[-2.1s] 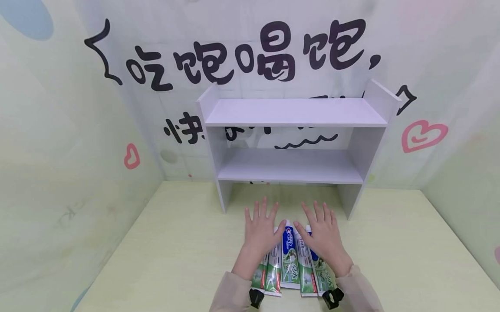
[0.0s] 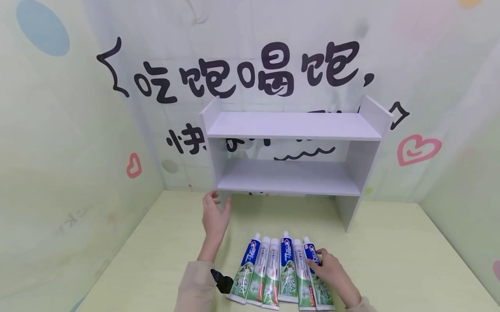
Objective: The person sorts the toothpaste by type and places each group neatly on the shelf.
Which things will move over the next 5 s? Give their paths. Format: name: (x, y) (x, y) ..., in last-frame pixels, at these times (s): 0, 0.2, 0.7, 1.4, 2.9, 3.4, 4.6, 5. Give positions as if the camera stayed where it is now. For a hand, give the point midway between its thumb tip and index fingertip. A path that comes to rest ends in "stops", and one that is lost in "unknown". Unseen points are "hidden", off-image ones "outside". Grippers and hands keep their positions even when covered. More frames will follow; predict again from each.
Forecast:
blue and green Crest toothpaste tube: (316, 276) (316, 276) (316, 276) (316, 276) (315, 272) (319, 250) (337, 181) (338, 152)
left hand: (215, 195) (213, 193) (211, 187) (211, 179) stops
right hand: (303, 255) (303, 258) (304, 265) (304, 267) (306, 268) (309, 242) (327, 172) (328, 147)

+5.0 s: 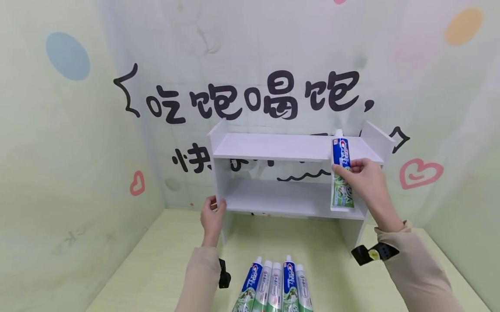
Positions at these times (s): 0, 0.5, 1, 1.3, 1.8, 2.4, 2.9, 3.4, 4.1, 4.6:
blue and green Crest toothpaste tube: (341, 172) (346, 147) (343, 141) (344, 144) stops
right hand: (332, 167) (334, 144) (333, 139) (337, 139) (339, 132) (338, 132) (326, 159) (315, 196) (299, 255) (295, 277)

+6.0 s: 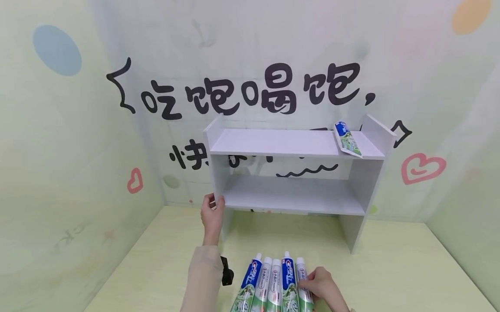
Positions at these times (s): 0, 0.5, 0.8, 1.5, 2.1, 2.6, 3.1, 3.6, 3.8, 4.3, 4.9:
white and green toothpaste tube: (305, 291) (308, 280) (309, 274) (312, 251) (317, 233) (324, 215) (330, 202) (332, 198) stops
right hand: (296, 283) (298, 268) (299, 259) (303, 238) (310, 221) (316, 204) (320, 191) (323, 190) (323, 190) (323, 193) (323, 184)

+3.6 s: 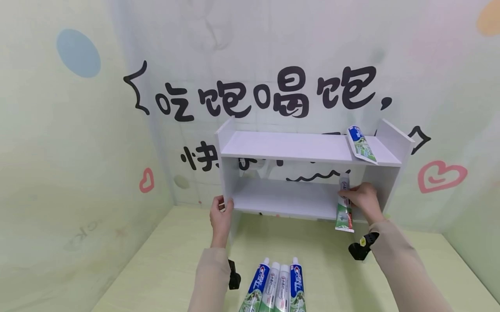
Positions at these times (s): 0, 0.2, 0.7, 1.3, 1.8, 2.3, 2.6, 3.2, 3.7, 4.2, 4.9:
right hand: (334, 196) (335, 196) (335, 198) (335, 189) (325, 193) (316, 207) (308, 223) (302, 245) (296, 259) (298, 262) (295, 269)

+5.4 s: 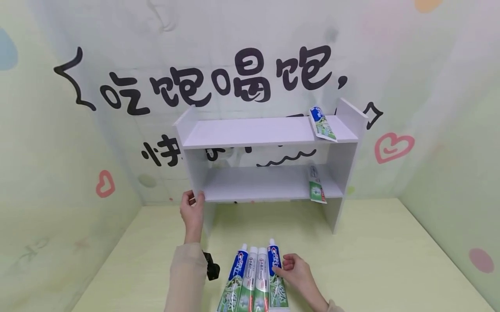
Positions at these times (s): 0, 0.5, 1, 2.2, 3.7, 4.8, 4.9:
blue and green Crest toothpaste tube: (277, 276) (276, 276) (276, 276) (275, 276) (274, 267) (274, 244) (273, 242)
right hand: (270, 263) (267, 268) (267, 271) (268, 272) (266, 261) (266, 238) (265, 236)

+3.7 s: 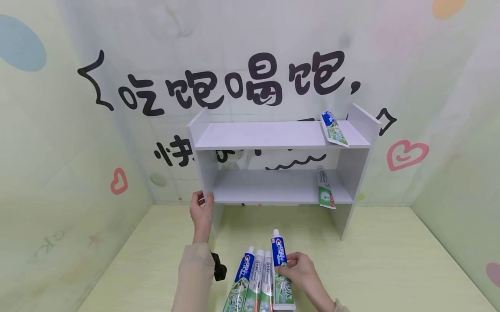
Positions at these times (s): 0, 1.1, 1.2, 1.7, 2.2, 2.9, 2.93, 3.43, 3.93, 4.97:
blue and green Crest toothpaste tube: (281, 270) (282, 247) (281, 245) (286, 227) (290, 204) (293, 178) (293, 178) (290, 160) (288, 141) (288, 130)
right hand: (273, 264) (274, 240) (273, 239) (279, 221) (284, 199) (286, 174) (287, 174) (283, 156) (283, 137) (283, 127)

